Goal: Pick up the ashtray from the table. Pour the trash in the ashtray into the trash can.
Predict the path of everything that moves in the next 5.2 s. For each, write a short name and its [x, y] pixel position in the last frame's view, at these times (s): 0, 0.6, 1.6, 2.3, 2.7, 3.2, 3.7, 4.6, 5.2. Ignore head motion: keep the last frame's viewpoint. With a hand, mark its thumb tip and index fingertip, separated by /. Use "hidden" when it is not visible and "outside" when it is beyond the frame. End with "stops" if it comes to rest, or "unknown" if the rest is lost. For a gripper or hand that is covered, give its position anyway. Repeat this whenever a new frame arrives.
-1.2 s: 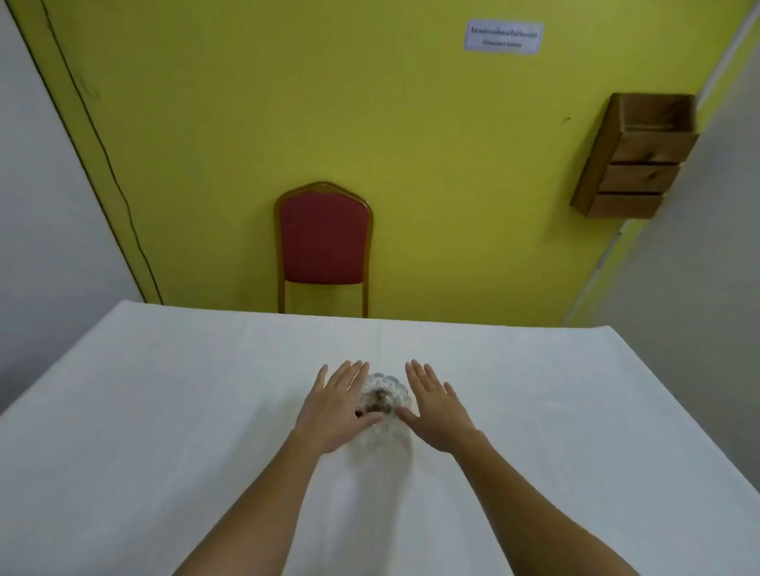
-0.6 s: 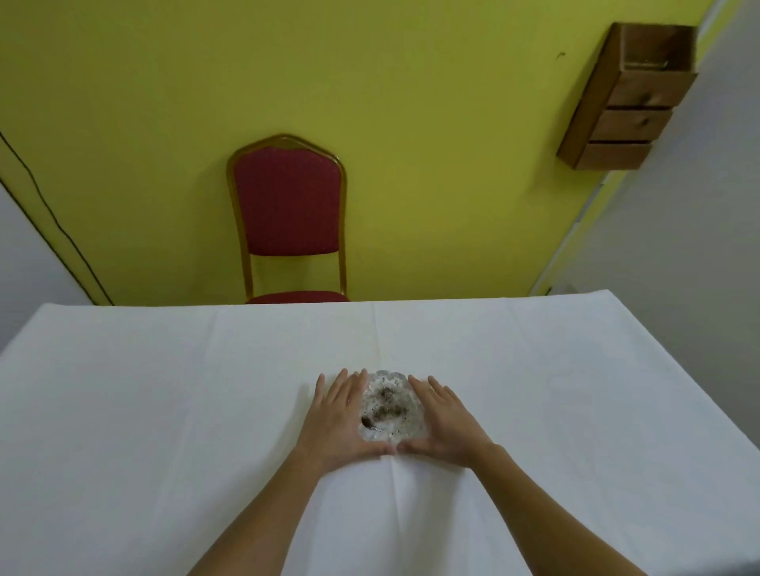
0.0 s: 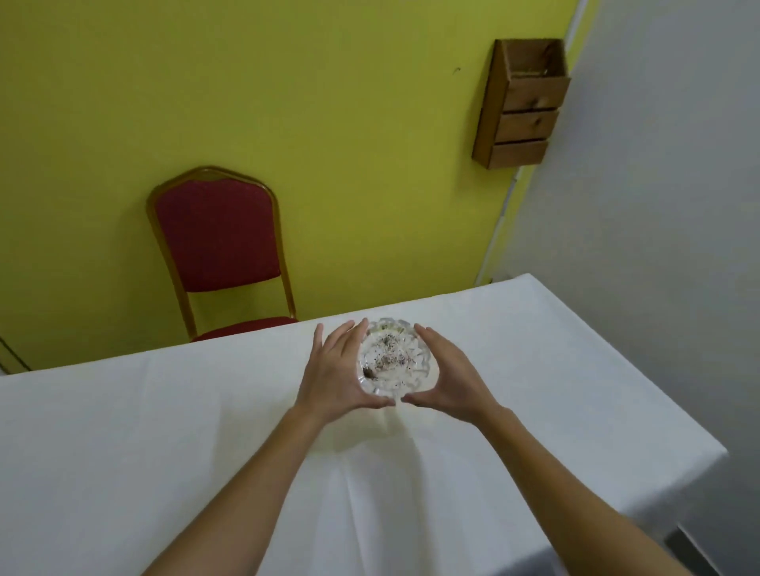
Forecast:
clear glass ashtray: [393, 357] outside outside outside outside outside outside outside outside
left hand: [397, 408]/[364, 325] outside/[727, 306] outside outside outside outside outside stops
right hand: [403, 401]/[419, 329] outside outside outside outside outside outside outside outside

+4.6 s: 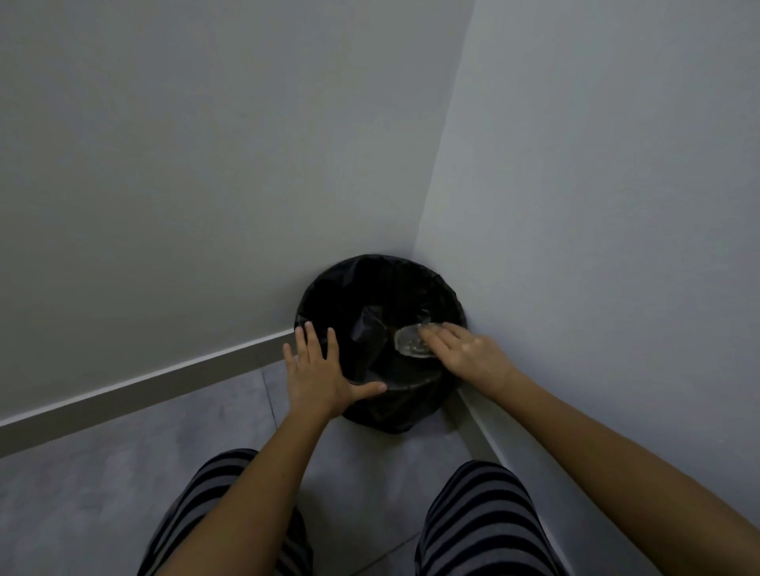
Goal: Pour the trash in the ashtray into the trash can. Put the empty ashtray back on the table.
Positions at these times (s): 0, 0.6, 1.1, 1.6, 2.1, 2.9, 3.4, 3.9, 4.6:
clear glass ashtray: [422, 340] [418, 356] [405, 345] [388, 274] hidden hidden hidden hidden hidden
left hand: [386, 384]/[329, 323] [386, 381]/[327, 321] [384, 384]/[326, 325] [394, 316]/[338, 248] unknown
right hand: [438, 344]/[423, 338] [426, 359]/[416, 352] [423, 343]/[407, 327] [400, 270]/[410, 238] unknown

